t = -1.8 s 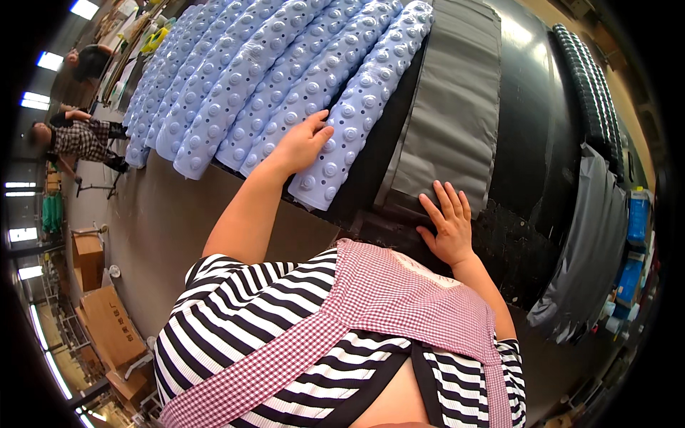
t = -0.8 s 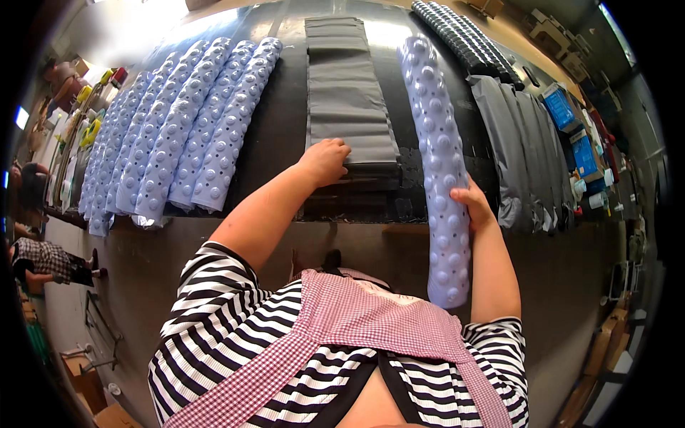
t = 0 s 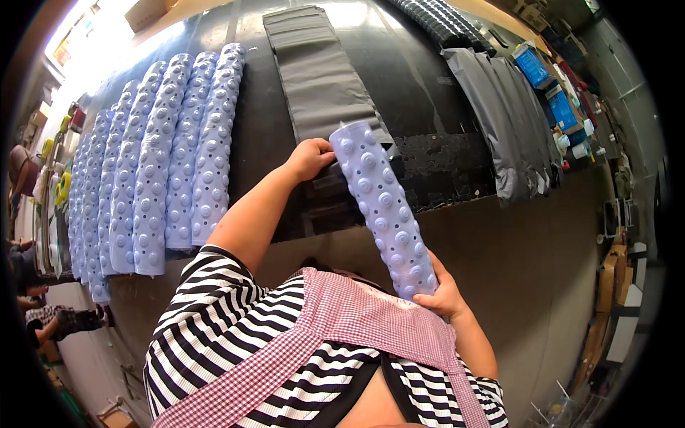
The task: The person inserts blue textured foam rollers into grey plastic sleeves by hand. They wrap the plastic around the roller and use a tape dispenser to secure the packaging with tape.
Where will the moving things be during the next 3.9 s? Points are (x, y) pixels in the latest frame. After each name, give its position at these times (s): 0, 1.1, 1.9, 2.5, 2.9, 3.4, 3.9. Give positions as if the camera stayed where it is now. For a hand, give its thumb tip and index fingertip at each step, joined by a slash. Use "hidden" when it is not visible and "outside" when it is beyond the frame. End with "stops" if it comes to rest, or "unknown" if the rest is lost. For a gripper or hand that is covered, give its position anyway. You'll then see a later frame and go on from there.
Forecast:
blue textured roller: (385, 209) (355, 128) (345, 156) hidden hidden hidden hidden
grey plastic sleeve: (319, 77) (338, 1) (328, 57) (336, 115) (331, 70) (327, 111) (330, 118)
left hand: (336, 156)/(335, 154) (331, 17)/(331, 16) (321, 91)/(323, 93) (338, 227)/(337, 226) (346, 141)/(345, 143) (315, 216)/(305, 206) (383, 215)/(382, 208)
right hand: (418, 301)/(420, 251) (348, 174)/(381, 124) (369, 101)/(362, 96) (391, 231)/(378, 221) (356, 176)/(355, 169) (375, 209)/(374, 215) (380, 216)/(374, 218)

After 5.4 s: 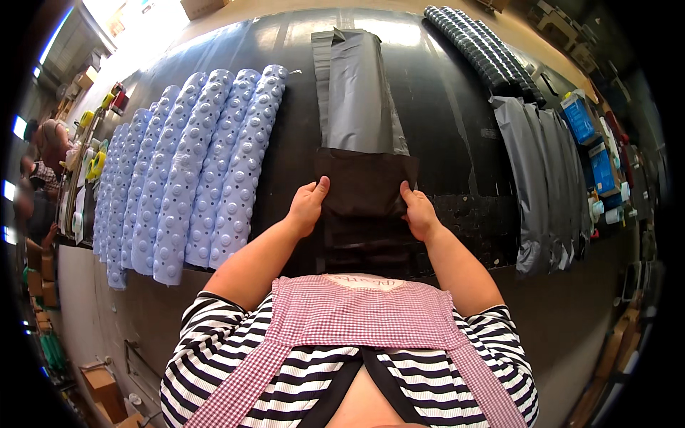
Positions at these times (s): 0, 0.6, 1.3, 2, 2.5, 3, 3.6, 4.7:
grey plastic sleeve: (360, 112) (357, 113) (362, 99) (509, 179) (509, 177) (506, 177) (505, 183) (505, 183)
blue textured roller: (247, 163) (247, 163) (247, 163) (247, 163) (247, 163) (246, 172) (320, 187) (420, 244)
left hand: (329, 177)/(334, 198) (332, 187)/(317, 177) (370, 175)/(342, 138) (383, 202)/(391, 174) (239, 215)/(217, 196) (256, 209)/(224, 177) (335, 221)/(321, 191) (363, 222)/(366, 214)
right hand: (397, 185)/(389, 199) (399, 184)/(412, 187) (352, 157)/(391, 137) (515, 238)/(530, 209) (518, 231)/(532, 204) (517, 225)/(531, 201) (388, 209)/(385, 181) (440, 351)/(438, 300)

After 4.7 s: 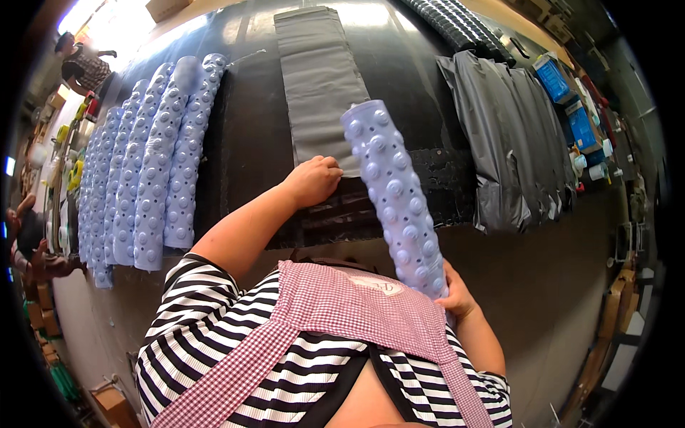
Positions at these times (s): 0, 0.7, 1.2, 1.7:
blue textured roller: (397, 198) (391, 230) (377, 237) (382, 209)
grey plastic sleeve: (321, 88) (325, 87) (328, 85) (351, 76)
left hand: (337, 184)/(340, 176) (349, 183)/(350, 176) (343, 158)/(345, 156) (341, 92)/(346, 84)
right hand: (433, 307)/(424, 255) (394, 337)/(413, 290) (389, 327)/(413, 291) (390, 286)/(403, 231)

